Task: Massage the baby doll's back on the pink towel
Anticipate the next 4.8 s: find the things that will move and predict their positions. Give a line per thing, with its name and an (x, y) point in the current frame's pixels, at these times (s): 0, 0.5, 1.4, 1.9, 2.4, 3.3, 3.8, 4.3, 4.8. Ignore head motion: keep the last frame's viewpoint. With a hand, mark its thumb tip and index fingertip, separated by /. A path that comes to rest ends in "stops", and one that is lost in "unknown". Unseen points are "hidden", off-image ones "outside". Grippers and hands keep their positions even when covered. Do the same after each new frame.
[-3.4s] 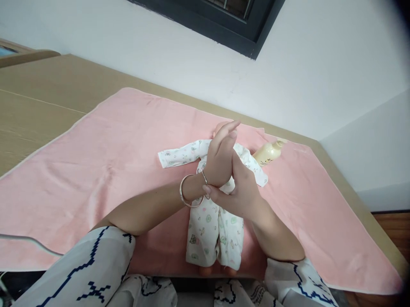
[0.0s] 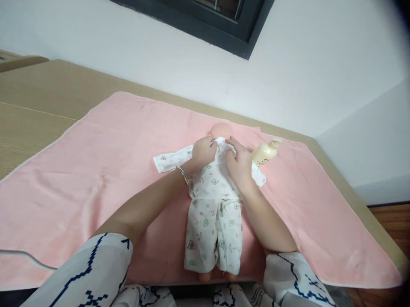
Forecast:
left hand: (215, 141)/(217, 144) (212, 148)/(218, 143) (211, 147)/(216, 143) (211, 148)/(217, 144) (214, 152)/(219, 147) (217, 149)/(217, 143) (215, 148)/(217, 147) (215, 147)/(216, 147) (218, 152)/(217, 146)
right hand: (229, 150)/(224, 139) (219, 154)/(215, 145) (211, 169)/(205, 159) (214, 168)/(212, 154) (224, 158)/(229, 149) (222, 162)/(225, 152) (221, 159)/(224, 147) (223, 163)/(223, 151) (223, 159)/(224, 149)

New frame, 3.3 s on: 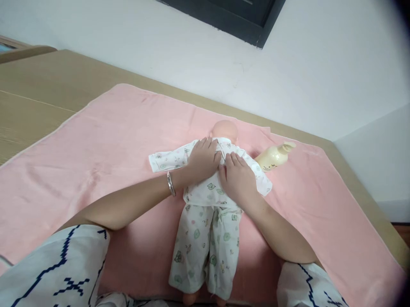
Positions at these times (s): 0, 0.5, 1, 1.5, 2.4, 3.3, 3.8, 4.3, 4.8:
left hand: (218, 150)/(218, 143) (216, 148)/(218, 148) (215, 148)/(217, 147) (218, 154)/(218, 146) (221, 160)/(222, 148) (220, 156)/(220, 144) (218, 155)/(216, 147) (216, 155)/(214, 155) (215, 156)/(215, 155)
right hand: (222, 165)/(227, 154) (220, 162)/(225, 148) (222, 167)/(224, 153) (223, 162)/(226, 150) (227, 155)/(226, 146) (226, 163)/(221, 153) stops

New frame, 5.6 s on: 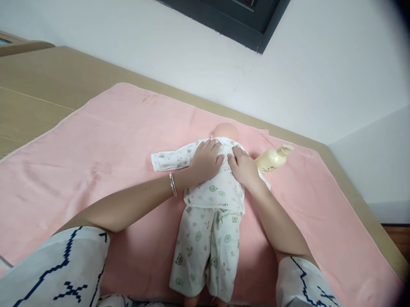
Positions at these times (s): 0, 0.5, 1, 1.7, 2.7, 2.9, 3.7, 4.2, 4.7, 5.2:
left hand: (221, 155)/(220, 145) (221, 156)/(221, 145) (219, 156)/(219, 151) (221, 157)/(222, 148) (217, 152)/(216, 154) (223, 160)/(226, 148) (220, 156)/(224, 146) (217, 154)/(217, 141) (218, 154)/(218, 144) (217, 155)/(219, 147)
right hand: (230, 153)/(228, 153) (230, 154)/(230, 148) (226, 166)/(224, 157) (228, 158)/(223, 154) (224, 163)/(221, 152) (229, 154)/(223, 152) (228, 153)/(224, 154) (225, 158)/(222, 146) (231, 157)/(234, 136) (224, 156)/(227, 144)

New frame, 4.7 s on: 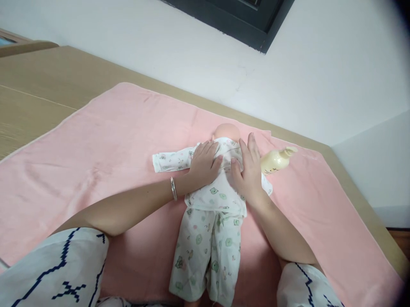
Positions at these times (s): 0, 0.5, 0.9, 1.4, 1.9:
left hand: (220, 156)/(219, 145) (219, 157)/(221, 148) (224, 154)/(228, 143) (279, 131)/(284, 140) (270, 130)/(283, 139)
right hand: (232, 159)/(236, 138) (226, 158)/(229, 145) (230, 156)/(234, 148) (292, 152)/(284, 145) (284, 151)/(281, 151)

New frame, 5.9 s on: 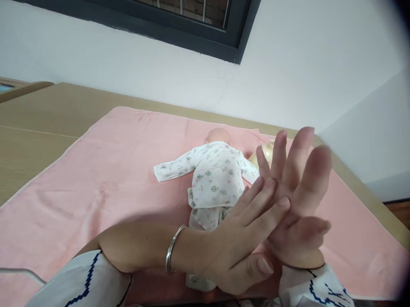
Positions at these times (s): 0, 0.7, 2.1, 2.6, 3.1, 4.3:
left hand: (275, 271)/(284, 197) (210, 152)/(213, 146) (209, 152)/(214, 148) (216, 158)/(216, 151) (219, 163)/(219, 153) (217, 162)/(217, 154)
right hand: (324, 215)/(322, 140) (216, 157)/(217, 147) (208, 175)/(208, 157) (222, 158)/(223, 153) (224, 156)/(223, 150) (224, 160)/(223, 159)

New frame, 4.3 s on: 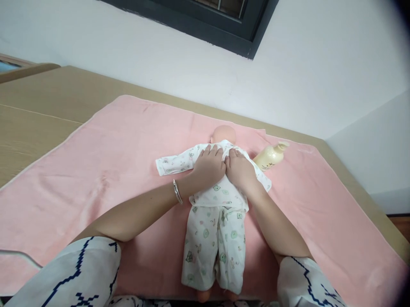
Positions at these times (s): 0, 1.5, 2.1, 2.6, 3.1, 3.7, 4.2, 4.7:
left hand: (221, 160)/(221, 151) (222, 165)/(225, 159) (221, 159)/(223, 152) (223, 163)/(223, 151) (219, 158)/(218, 147) (219, 158)/(218, 147) (217, 154)/(217, 147) (222, 160)/(221, 151)
right hand: (228, 158)/(227, 158) (228, 156)/(228, 149) (228, 156)/(225, 150) (231, 154)/(228, 151) (226, 157)/(224, 149) (226, 155)/(225, 147) (223, 161)/(224, 151) (229, 156)/(226, 153)

